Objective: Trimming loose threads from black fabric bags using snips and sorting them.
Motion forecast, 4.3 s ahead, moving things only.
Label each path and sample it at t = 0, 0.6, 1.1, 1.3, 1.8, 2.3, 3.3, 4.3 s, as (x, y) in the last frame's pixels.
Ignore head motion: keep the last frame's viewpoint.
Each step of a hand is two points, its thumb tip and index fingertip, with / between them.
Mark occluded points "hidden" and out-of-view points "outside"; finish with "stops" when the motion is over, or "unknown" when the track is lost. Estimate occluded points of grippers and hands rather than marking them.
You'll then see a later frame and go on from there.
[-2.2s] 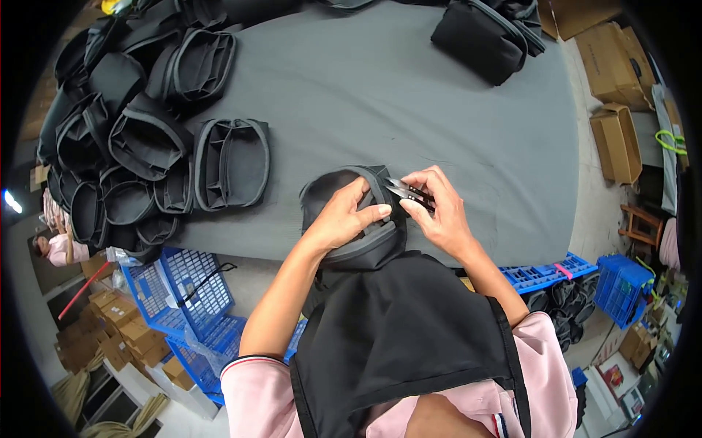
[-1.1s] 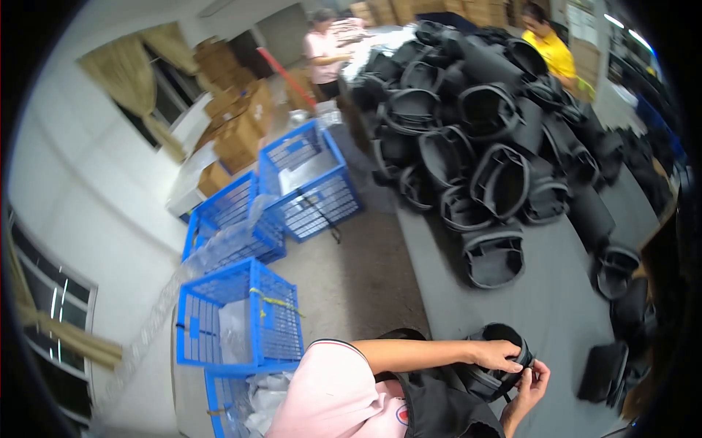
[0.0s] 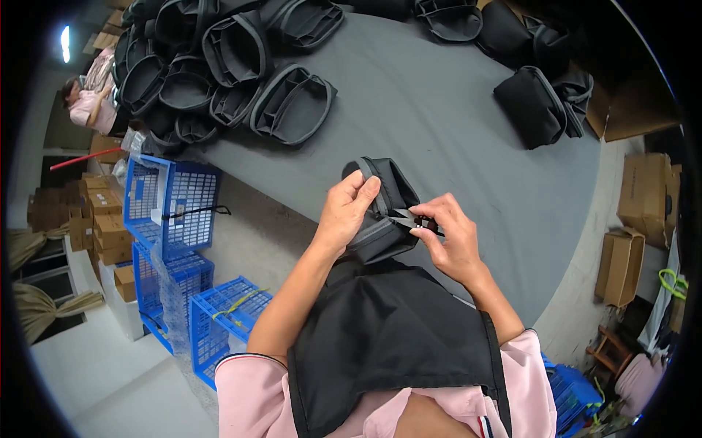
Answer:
thread snips with orange cord: (417, 221) (412, 227) (418, 231) (406, 229) (439, 234) (462, 220) (610, 99) (592, 44)
black fabric bag: (380, 210) (383, 222) (389, 227) (389, 225) (409, 223) hidden hidden hidden
black fabric bag with grey zipper: (450, 18) (450, 18) (450, 18) (450, 18) (450, 18) (450, 18) (445, 10) (401, 107)
left hand: (377, 177)/(367, 197) (384, 184)/(366, 206) (392, 190)/(368, 211) (394, 188)/(374, 209) (375, 187)/(392, 192) unknown
right hand: (416, 226)/(419, 210) (415, 231)/(416, 218) (419, 237)/(421, 223) (420, 234)/(418, 222) (439, 239)/(441, 225) (447, 218)/(450, 211) (600, 89)/(600, 97) (584, 38)/(584, 39)

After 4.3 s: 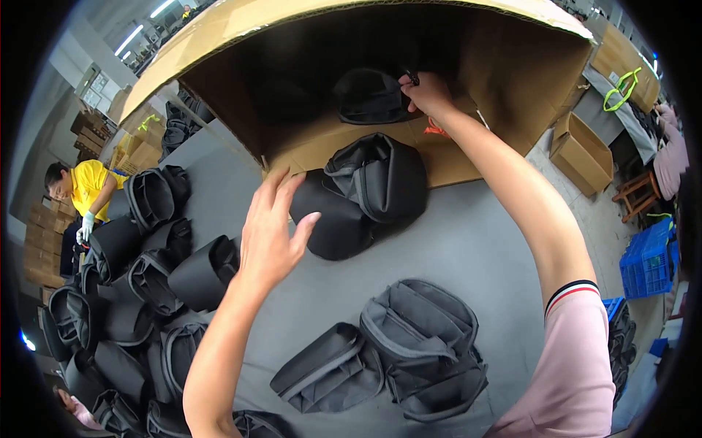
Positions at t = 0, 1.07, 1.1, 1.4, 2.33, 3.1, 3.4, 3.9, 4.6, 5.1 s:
thread snips with orange cord: (412, 79) (442, 207) (443, 211) (462, 196) (98, 394) (97, 359) (96, 343) hidden hidden hidden
black fabric bag: (327, 217) (335, 328) (333, 336) (326, 348) stops
black fabric bag: (380, 177) (395, 273) stops
black fabric bag: (373, 96) (380, 206) stops
black fabric bag with logo: hidden hidden hidden hidden (82, 382) (75, 358) (72, 344) (67, 326) (64, 313) (60, 320)
open black fabric bag: hidden hidden hidden hidden (122, 417) (119, 388) (119, 375) (113, 353) (111, 335) (111, 336)
open black fabric bag: hidden hidden hidden hidden (111, 419) (116, 380) (115, 366) (118, 341) (119, 312) (104, 330)
left hand: (316, 218)/(304, 180) (318, 311)/(295, 296) (314, 325)/(289, 306) (228, 430)/(191, 412) (108, 406)/(82, 393) (110, 364)/(103, 347) (106, 342)/(97, 327) (108, 323)/(101, 304) (109, 290)/(108, 279) (90, 314)/(91, 306)
right hand: (400, 85)/(401, 83) (432, 207)/(434, 198) (434, 216)/(433, 206) (449, 214)/(437, 196) (105, 402)/(82, 375) (99, 357)/(90, 356) (98, 341)/(86, 339) (95, 321)/(82, 317) (96, 302)/(82, 298) (94, 307)/(83, 301)

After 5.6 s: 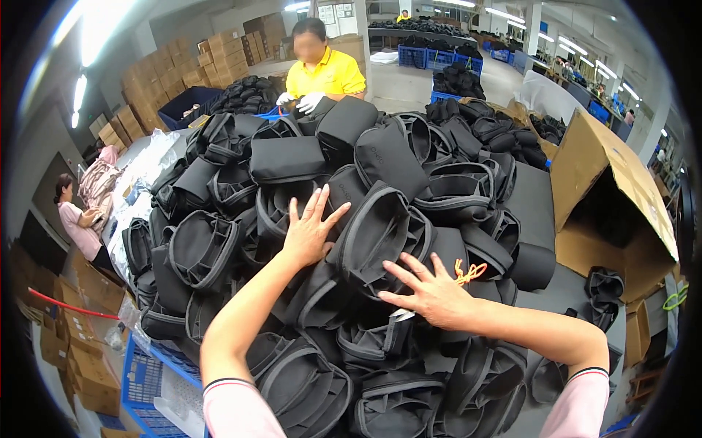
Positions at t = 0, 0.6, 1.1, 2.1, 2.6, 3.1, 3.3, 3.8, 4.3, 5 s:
thread snips with orange cord: (404, 314) hidden hidden (535, 404) (589, 421) (583, 422) (570, 414) (578, 400) (571, 420) (569, 421)
black fabric bag with grey zipper: (559, 379) (559, 379) (559, 379) (559, 379) (559, 379) (556, 368) (552, 368) (566, 397) (559, 410) (560, 411)
open black fabric bag: (373, 239) (364, 204) (369, 217) (378, 235) hidden hidden hidden hidden hidden hidden
open black fabric bag: (286, 210) (288, 192) hidden hidden hidden hidden hidden hidden hidden hidden
left hand: (329, 240)/(348, 205) (341, 189)/(355, 169) (323, 184)/(331, 173) (242, 299)/(230, 278) outside (540, 400)/(538, 380) (550, 393)/(541, 379) (561, 413)/(548, 416) (557, 413)/(543, 422) (555, 418)/(542, 427)
right hand: (420, 300)/(385, 290) (392, 245)/(378, 236) (388, 260)/(382, 258) (531, 407)/(527, 395) (585, 422)/(580, 416) (580, 421)/(575, 420) (567, 413)/(562, 411) (571, 404)/(569, 405) (564, 424)/(563, 422) (567, 424)/(565, 419)

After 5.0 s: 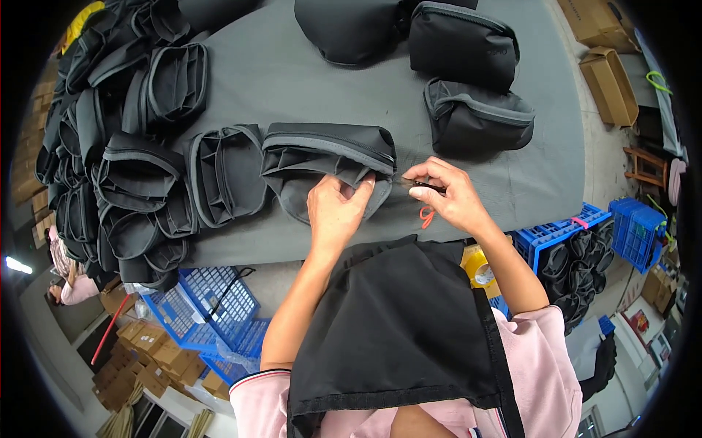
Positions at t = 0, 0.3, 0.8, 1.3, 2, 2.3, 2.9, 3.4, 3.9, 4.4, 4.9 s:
thread snips with orange cord: (421, 185) (408, 186) (414, 185) (402, 206) (394, 208) (407, 186) (405, 177) hidden hidden hidden hidden
black fabric bag with grey zipper: (328, 170) (330, 167) (330, 168) (331, 165) (335, 158) (316, 150) (339, 178) (348, 234) (354, 236) (341, 235) (350, 240)
left hand: (370, 179)/(348, 198) (371, 180)/(348, 199) (374, 179)/(351, 196) (379, 171)/(351, 192) (379, 167)/(352, 186) (377, 193)/(357, 170) (363, 198)/(355, 193) (401, 258)/(402, 259) (406, 260)/(406, 254) (402, 250)/(397, 248) (406, 269)/(404, 263)
right hand: (414, 193)/(410, 180) (415, 193)/(411, 177) (418, 193)/(414, 181) (405, 213)/(405, 201) (399, 216)/(398, 202) (387, 185)/(388, 176) (396, 173)/(397, 173) (404, 233)/(410, 233) (413, 242)/(415, 237) (388, 228)/(395, 220) (404, 224)/(411, 222)

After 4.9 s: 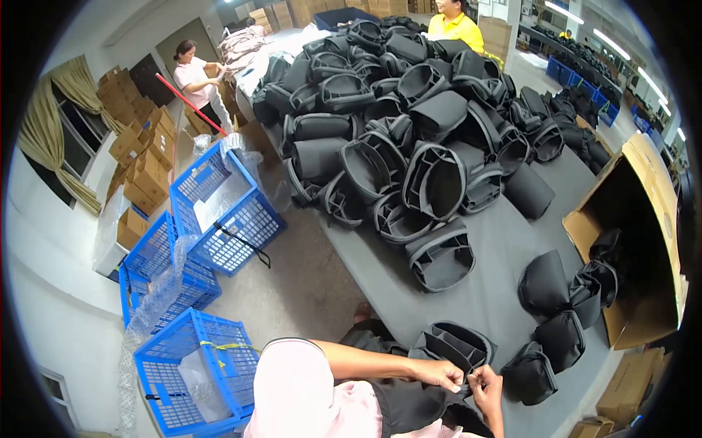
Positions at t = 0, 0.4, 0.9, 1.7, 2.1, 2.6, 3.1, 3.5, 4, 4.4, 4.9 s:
thread snips with orange cord: hidden (506, 359) (484, 376) (477, 375) (483, 377) (483, 368) (481, 376) (488, 346) (486, 345) (479, 365) (477, 360)
black fabric bag with grey zipper: (454, 353) (471, 330) (476, 338) (477, 338) (464, 342) (465, 344) (456, 325) (458, 321) (449, 325) (451, 327) (451, 331)
left hand: (458, 391)/(454, 389) (465, 361)/(466, 359) (470, 373)/(472, 366) (467, 370)/(468, 364) (462, 357)/(462, 363) (460, 357)/(463, 362) (474, 301)/(479, 312) (479, 344)/(470, 339) (474, 350)/(462, 340) (479, 337)/(472, 332) (481, 335)/(470, 332)
right hand: (471, 375)/(475, 377) (500, 353)/(502, 349) (481, 381)/(492, 372) (475, 381)/(484, 372) (477, 380)/(482, 372) (480, 371)/(488, 363) (467, 366)/(486, 362) (481, 340)/(484, 341) (481, 338)/(483, 334) (473, 365)/(485, 358) (472, 363)/(484, 355)

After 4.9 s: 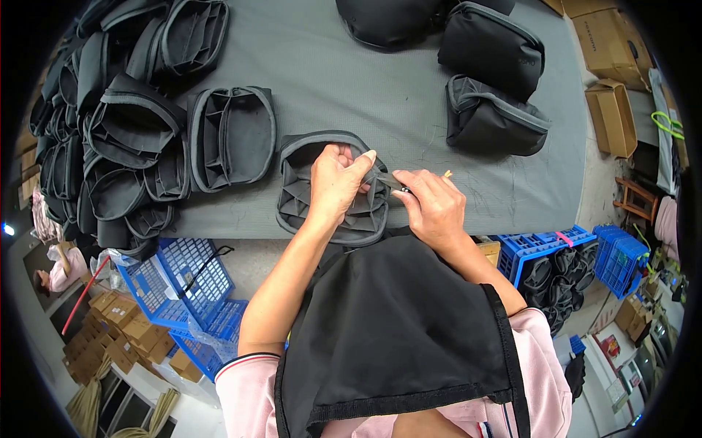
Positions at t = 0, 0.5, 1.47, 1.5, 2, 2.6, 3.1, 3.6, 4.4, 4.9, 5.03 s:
thread snips with orange cord: (399, 186) (410, 175) (416, 177) (415, 177) (396, 171) (415, 138) (387, 143) (422, 174) (398, 176) (412, 184) (412, 199)
black fabric bag with grey zipper: (333, 186) (334, 183) (330, 175) (329, 175) (330, 176) (333, 181) (335, 181) (334, 188) (342, 208) stops
left hand: (373, 151)/(359, 155) (384, 184)/(359, 171) (371, 161)/(358, 167) (371, 161)/(358, 167) (372, 161)/(360, 165) (377, 169)/(365, 171) (390, 182)/(376, 169) (388, 185)/(369, 164) (379, 221)/(367, 200) (370, 183)/(372, 172) (366, 179)/(372, 169)
right hand: (399, 193)/(401, 174) (391, 185)/(399, 176) (410, 183)/(412, 167) (412, 184)/(413, 167) (410, 179)/(404, 165) (393, 159)/(401, 143) (379, 151)/(384, 139) (410, 175)/(419, 159) (407, 185)/(399, 167) (409, 197)/(407, 177) (410, 209)/(409, 188)

